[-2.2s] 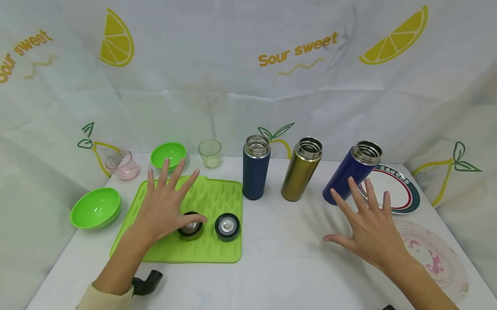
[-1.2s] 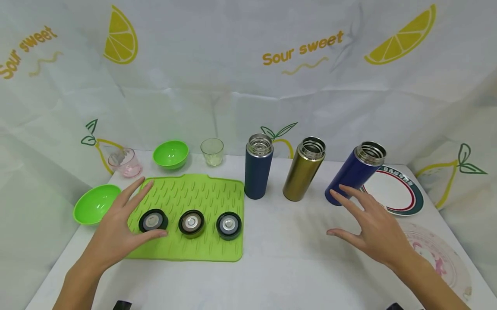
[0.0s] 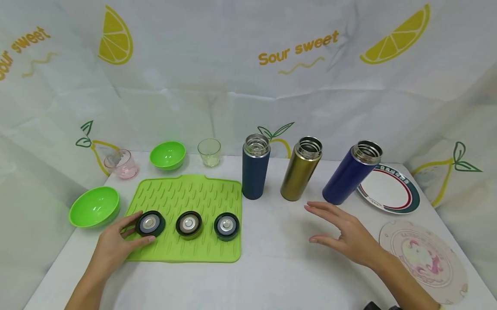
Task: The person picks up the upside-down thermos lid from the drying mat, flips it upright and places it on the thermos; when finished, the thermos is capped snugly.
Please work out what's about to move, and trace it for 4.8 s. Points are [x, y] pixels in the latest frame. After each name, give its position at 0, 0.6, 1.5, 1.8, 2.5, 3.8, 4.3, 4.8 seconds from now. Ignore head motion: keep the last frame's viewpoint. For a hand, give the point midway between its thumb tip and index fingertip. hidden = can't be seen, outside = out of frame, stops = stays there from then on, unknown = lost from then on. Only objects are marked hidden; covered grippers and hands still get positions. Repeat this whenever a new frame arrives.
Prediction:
dark blue thermos lid: [151, 224] [149, 221] [213, 200] [235, 201] [259, 200] [269, 202] [270, 202] [270, 197]
left hand: [153, 227] [154, 222] [219, 203] [241, 203] [265, 201] [274, 204] [275, 203] [270, 197]
right hand: [314, 225] [306, 224] [292, 217] [287, 212] [284, 204] stops

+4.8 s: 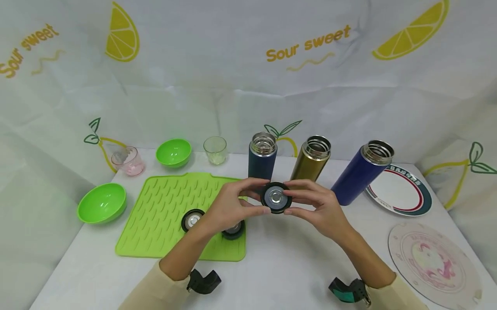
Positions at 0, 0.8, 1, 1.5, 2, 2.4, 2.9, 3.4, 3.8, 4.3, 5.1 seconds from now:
dark blue thermos lid: [276, 197] [273, 195] [273, 195] [272, 197] [268, 199] [270, 197] [265, 202] [254, 202] [237, 208] [232, 211] [227, 198]
left hand: [275, 196] [272, 195] [273, 198] [275, 201] [272, 206] [273, 205] [271, 210] [261, 211] [244, 217] [239, 221] [232, 207]
right hand: [291, 204] [295, 203] [293, 199] [289, 201] [284, 209] [284, 208] [280, 212] [283, 195] [282, 165] [271, 163] [269, 167]

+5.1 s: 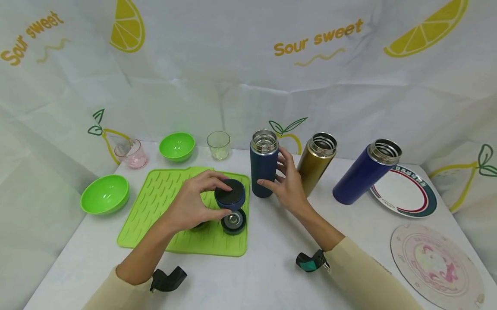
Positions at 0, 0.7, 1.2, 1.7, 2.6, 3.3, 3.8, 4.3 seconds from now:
dark blue thermos lid: [230, 194] [227, 143] [242, 150] [243, 152] [243, 155] [244, 155] [243, 156] [241, 158]
dark teal-blue thermos: [263, 166] [263, 174] [263, 176] stops
left hand: [235, 203] [231, 149] [248, 155] [247, 157] [252, 155] [259, 153] [258, 154] [253, 161]
right hand: [273, 164] [270, 170] [267, 172] [266, 172] stops

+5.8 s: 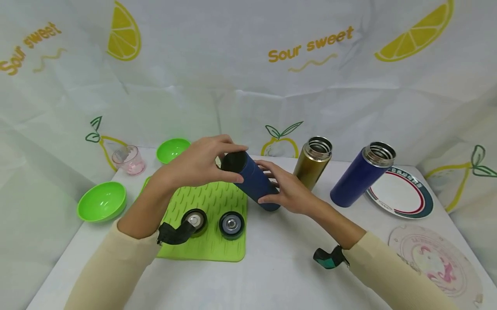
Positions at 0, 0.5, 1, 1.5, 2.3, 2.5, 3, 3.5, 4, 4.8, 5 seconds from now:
dark blue thermos lid: [236, 164] [237, 169] [237, 171] [236, 172] [258, 154] [262, 151] [266, 147] stops
dark teal-blue thermos: [258, 184] [259, 186] [259, 186] [257, 187] [262, 181] [262, 178] [261, 176] stops
left hand: [250, 165] [250, 174] [248, 177] [248, 178] [217, 188] [209, 194] [200, 209] [200, 222] stops
right hand: [262, 181] [263, 183] [263, 183] [263, 184] [271, 176] [273, 174] stops

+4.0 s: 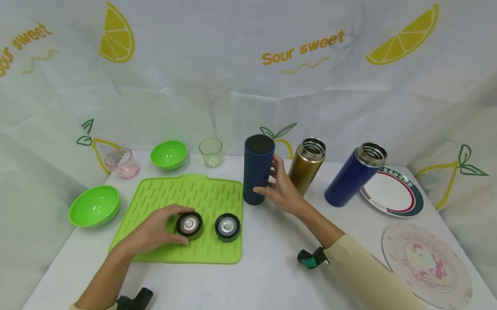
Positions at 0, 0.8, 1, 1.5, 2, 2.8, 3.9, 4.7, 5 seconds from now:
gold thermos lid: [189, 225] [189, 225] [190, 225] [194, 205] [238, 193] [265, 196] stops
left hand: [197, 226] [197, 227] [197, 227] [201, 208] [242, 196] [268, 198] [268, 197] [269, 200] [268, 201]
right hand: [266, 171] [266, 171] [268, 172] [277, 188] [281, 193] [280, 202] [283, 207] stops

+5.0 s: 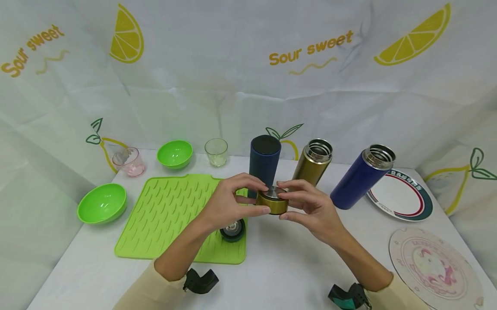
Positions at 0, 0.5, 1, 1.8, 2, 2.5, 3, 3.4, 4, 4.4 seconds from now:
gold thermos lid: [273, 200] [274, 197] [273, 201] [270, 203] [268, 202] [259, 202] [255, 204] [253, 205] [255, 205] [262, 194]
gold thermos: [311, 166] [311, 166] [311, 166] [311, 166] [311, 166] [311, 166] [311, 166] [311, 166] [308, 172] [308, 176]
left hand: [273, 202] [273, 204] [277, 211] [275, 213] [273, 213] [263, 213] [258, 215] [256, 215] [258, 214] [265, 204]
right hand: [286, 208] [288, 206] [287, 211] [285, 214] [285, 211] [323, 182] [334, 169] [320, 174] [318, 174] [317, 181]

